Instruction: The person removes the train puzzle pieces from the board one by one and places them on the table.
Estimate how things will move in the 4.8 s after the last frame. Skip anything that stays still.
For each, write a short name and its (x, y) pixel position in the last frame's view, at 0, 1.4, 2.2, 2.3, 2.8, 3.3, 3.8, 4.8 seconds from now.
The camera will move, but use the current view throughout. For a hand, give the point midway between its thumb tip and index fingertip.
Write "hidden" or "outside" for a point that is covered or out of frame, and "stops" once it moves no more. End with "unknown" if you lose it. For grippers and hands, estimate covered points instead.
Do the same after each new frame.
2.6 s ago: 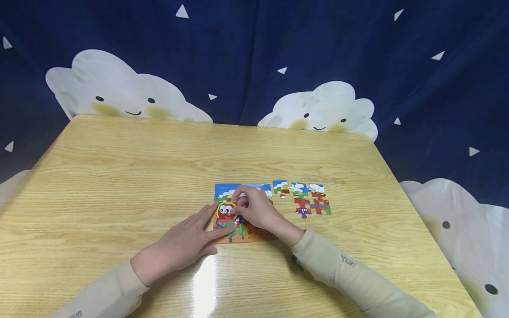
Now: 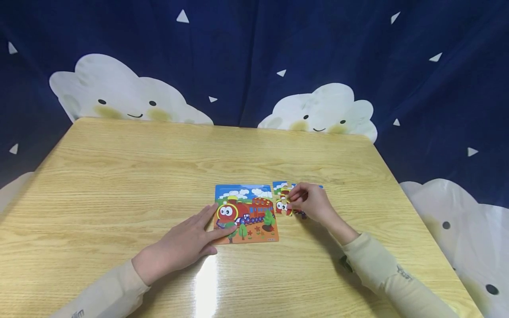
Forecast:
corner puzzle piece with cactus and dark soil: (267, 227) (266, 226) (267, 226) (266, 226) (267, 226) (285, 226) (310, 227) (328, 224)
right hand: (290, 202) (268, 224) (267, 224) (266, 224) (267, 222) (286, 221) (310, 223) (330, 223)

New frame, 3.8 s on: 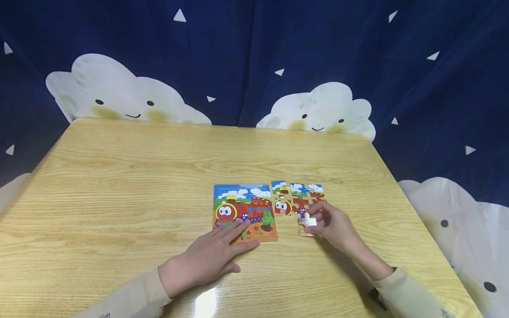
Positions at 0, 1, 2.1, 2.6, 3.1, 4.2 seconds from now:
corner puzzle piece with cactus and dark soil: (309, 226) (327, 223) hidden (326, 227) stops
right hand: (309, 222) (329, 222) (310, 218) (270, 220) (260, 225) (249, 227)

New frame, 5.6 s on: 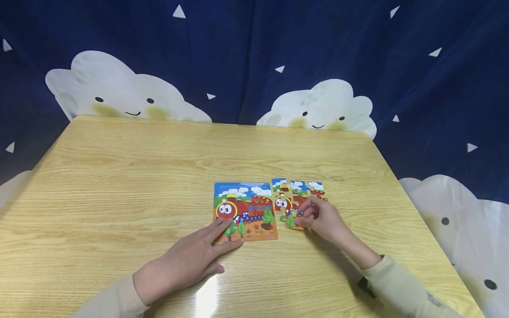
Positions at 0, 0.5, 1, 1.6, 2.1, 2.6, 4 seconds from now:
edge puzzle piece with small cactus and train wheels: (293, 221) (303, 220) (302, 223) (303, 223) hidden hidden (304, 224)
left hand: (236, 254) (236, 255) (236, 254) (236, 254) (238, 251) (232, 249) (225, 253)
right hand: (300, 217) (310, 217) (309, 218) (309, 217) (293, 218) (260, 220) (235, 216)

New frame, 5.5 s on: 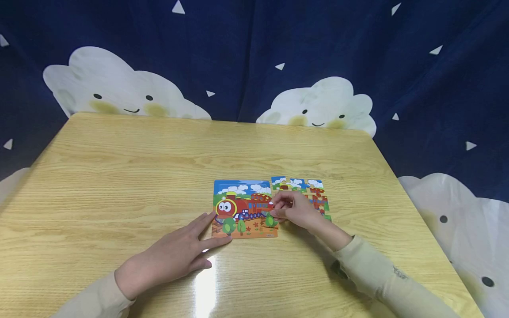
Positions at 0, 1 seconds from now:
corner puzzle piece with round green cactus: (270, 220) (284, 221)
right hand: (274, 211) (290, 212)

